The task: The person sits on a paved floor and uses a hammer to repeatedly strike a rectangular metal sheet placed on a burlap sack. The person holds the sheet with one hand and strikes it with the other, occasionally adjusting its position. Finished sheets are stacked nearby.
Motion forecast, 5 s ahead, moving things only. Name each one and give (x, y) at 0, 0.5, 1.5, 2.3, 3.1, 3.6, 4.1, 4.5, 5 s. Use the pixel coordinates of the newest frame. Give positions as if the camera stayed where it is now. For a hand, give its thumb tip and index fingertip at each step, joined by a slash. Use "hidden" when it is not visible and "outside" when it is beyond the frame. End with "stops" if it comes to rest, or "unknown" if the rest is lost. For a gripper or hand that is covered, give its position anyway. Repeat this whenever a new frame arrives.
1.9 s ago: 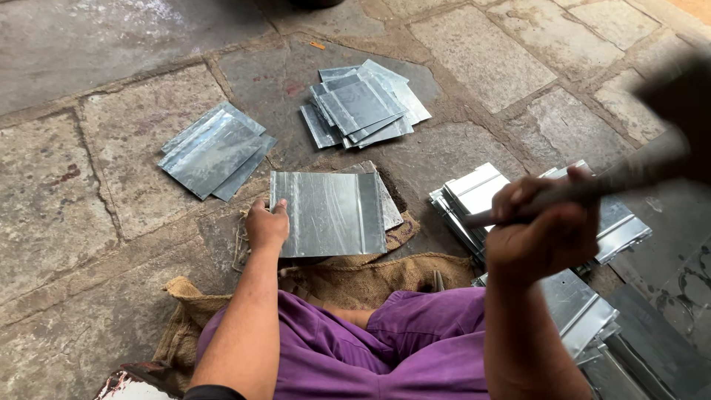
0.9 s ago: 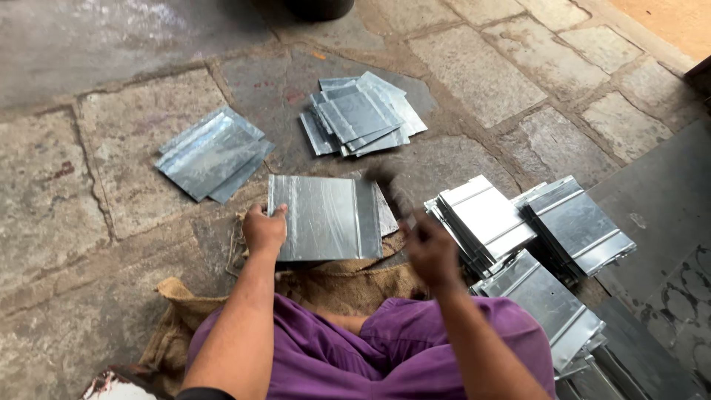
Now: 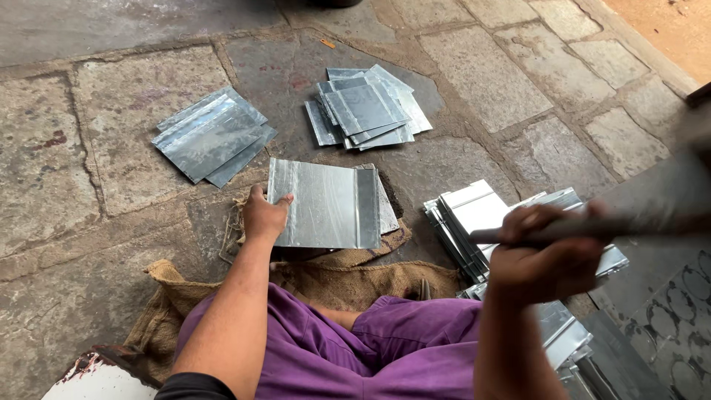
hammer: (633, 227) (533, 165) (384, 226) (426, 182) (611, 179) (447, 179) (404, 201) (468, 231) (582, 224)
rectangular galvanized metal sheet: (324, 206) (321, 201) (320, 199) (323, 192) stops
left hand: (292, 194)/(264, 189) (286, 193)/(265, 189) (286, 189)/(264, 190) (284, 184)/(272, 191) (285, 186)/(272, 192) (281, 185)/(270, 193) (280, 181)/(270, 190) stops
right hand: (532, 225)/(521, 204) (501, 211)/(485, 214) (398, 238)/(400, 229) (428, 217)/(426, 214) (509, 222)/(500, 219) (446, 222)/(447, 213) (409, 235)/(408, 226) (434, 253)/(438, 235) (501, 254)/(502, 229)

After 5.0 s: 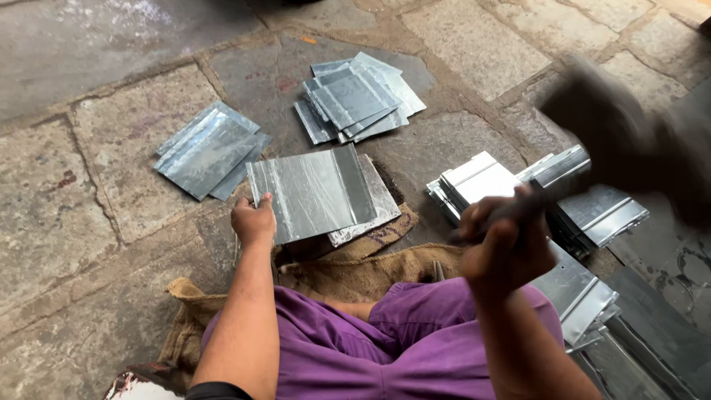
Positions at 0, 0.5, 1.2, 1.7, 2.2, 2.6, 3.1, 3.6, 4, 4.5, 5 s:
hammer: (564, 187) (439, 172) (521, 177) (420, 200) (398, 208) (371, 214) (372, 218) (413, 196) (398, 191) (385, 228) (427, 226)
right hand: (488, 230)/(486, 205) (450, 220)/(441, 206) (484, 237)/(478, 210) (423, 237)/(421, 225) (410, 243)/(407, 233) (385, 229)/(385, 229) (389, 239)/(389, 231) (411, 229)/(403, 228) (408, 229)/(402, 230) (400, 247)/(398, 245) (426, 235)/(420, 241)

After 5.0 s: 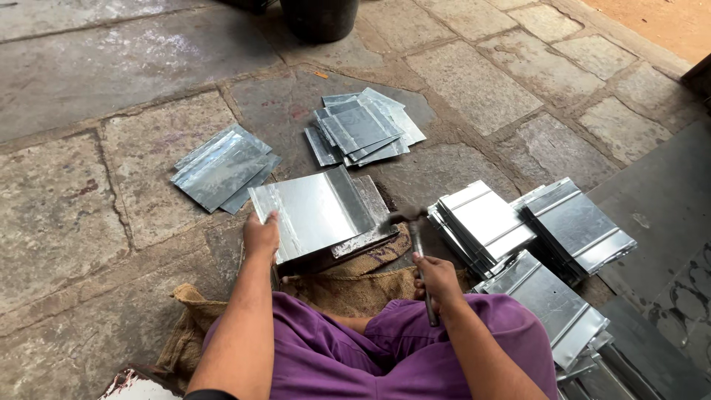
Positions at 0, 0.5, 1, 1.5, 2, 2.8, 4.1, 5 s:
hammer: (418, 247) (424, 240) (405, 244) (408, 221) (372, 239) (516, 219) (474, 234) (422, 184)
rectangular galvanized metal sheet: (311, 213) (331, 222) (331, 231) (300, 211) (300, 214) (303, 217) (305, 220) (308, 226)
left hand: (274, 211)/(269, 211) (270, 229)/(290, 212) (302, 225)/(277, 235) (281, 213)/(245, 225) (282, 211)/(244, 223) (282, 215)/(245, 225) (280, 219)/(249, 229) (280, 222)/(251, 229)
right hand: (416, 255)/(411, 260) (420, 247)/(416, 253) (403, 256)/(399, 264) (412, 253)/(414, 239) (385, 262)/(384, 248) (457, 251)/(458, 233) (425, 257)/(417, 254) (421, 236)/(426, 230)

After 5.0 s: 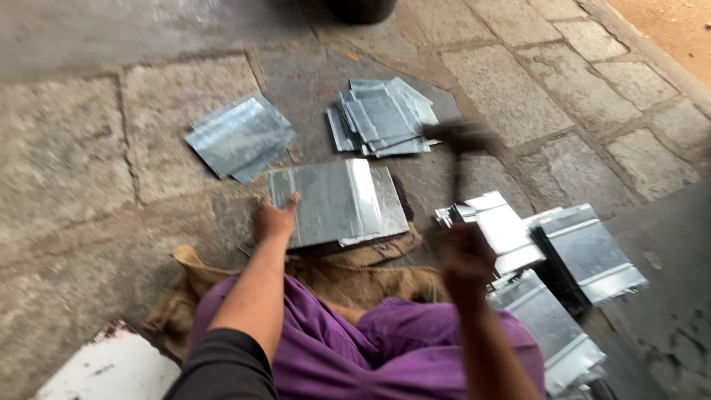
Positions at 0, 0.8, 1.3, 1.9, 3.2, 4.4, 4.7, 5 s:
hammer: (458, 178) (575, 248) (556, 206) (541, 203) (513, 228) (439, 209) (423, 174) (430, 208)
right hand: (447, 232)/(452, 227) (468, 246)/(463, 236) (492, 240)/(487, 225) (485, 238)/(486, 220) (459, 245)/(455, 229) (417, 232)/(411, 234) (427, 218)/(421, 214) (417, 224)/(411, 229)

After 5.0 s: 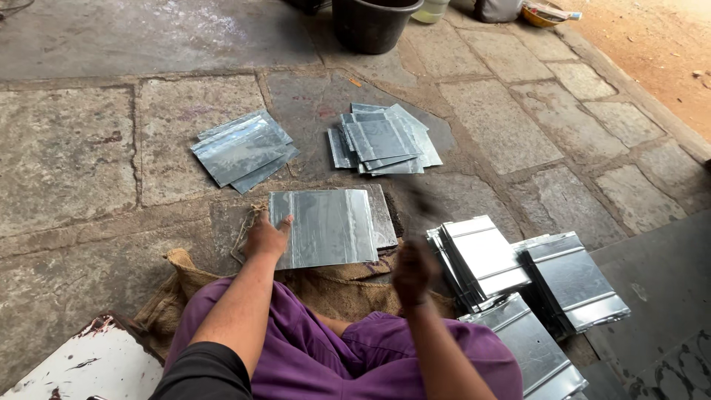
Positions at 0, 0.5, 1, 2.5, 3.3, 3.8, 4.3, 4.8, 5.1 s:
hammer: (418, 226) (458, 209) (442, 192) (395, 196) (376, 221) (379, 202) (384, 206) (378, 240) (390, 249)
rectangular galvanized metal sheet: (322, 228) (322, 231) (321, 231) (314, 231) (309, 226) (307, 226) (307, 215) (300, 206) (298, 207)
left hand: (291, 219)/(261, 212) (293, 220)/(263, 212) (291, 220)/(261, 214) (281, 217)/(262, 217) (274, 213)/(263, 221) (272, 210)/(263, 221) (265, 201)/(257, 210) (259, 201)/(255, 213) (254, 200)/(254, 207)
right hand: (405, 241)/(399, 246) (420, 237)/(409, 236) (418, 231)/(410, 230) (390, 231)/(386, 232) (380, 239)/(379, 246) (380, 232)/(380, 232) (385, 238)/(384, 237) (389, 270)/(388, 267) (387, 277)/(388, 278)

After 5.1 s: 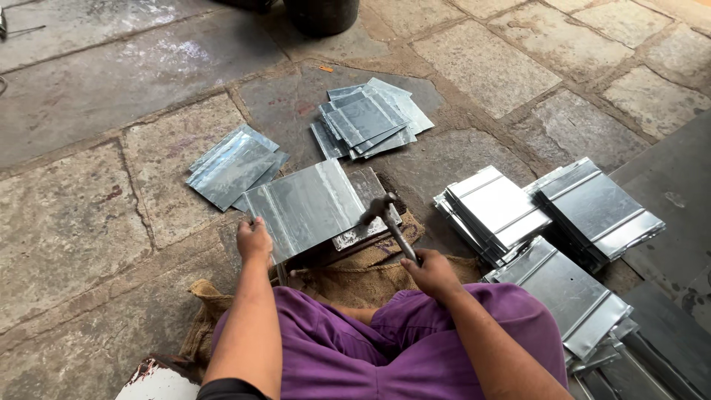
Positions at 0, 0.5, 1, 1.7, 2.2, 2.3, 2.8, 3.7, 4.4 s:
hammer: (394, 231) (404, 223) (398, 214) (400, 253) stops
rectangular galvanized metal sheet: (306, 209) (324, 81) (379, 119) stops
left hand: (258, 216)/(260, 223) (265, 98)/(270, 102) (278, 223)/(273, 217) (103, 371)/(109, 359) outside outside outside outside outside
right hand: (403, 257)/(406, 257) (401, 257)/(404, 257) (400, 242)/(404, 231) (493, 275)/(503, 255) (654, 384)/(653, 353) (674, 395)/(674, 365) outside/(693, 380) outside outside

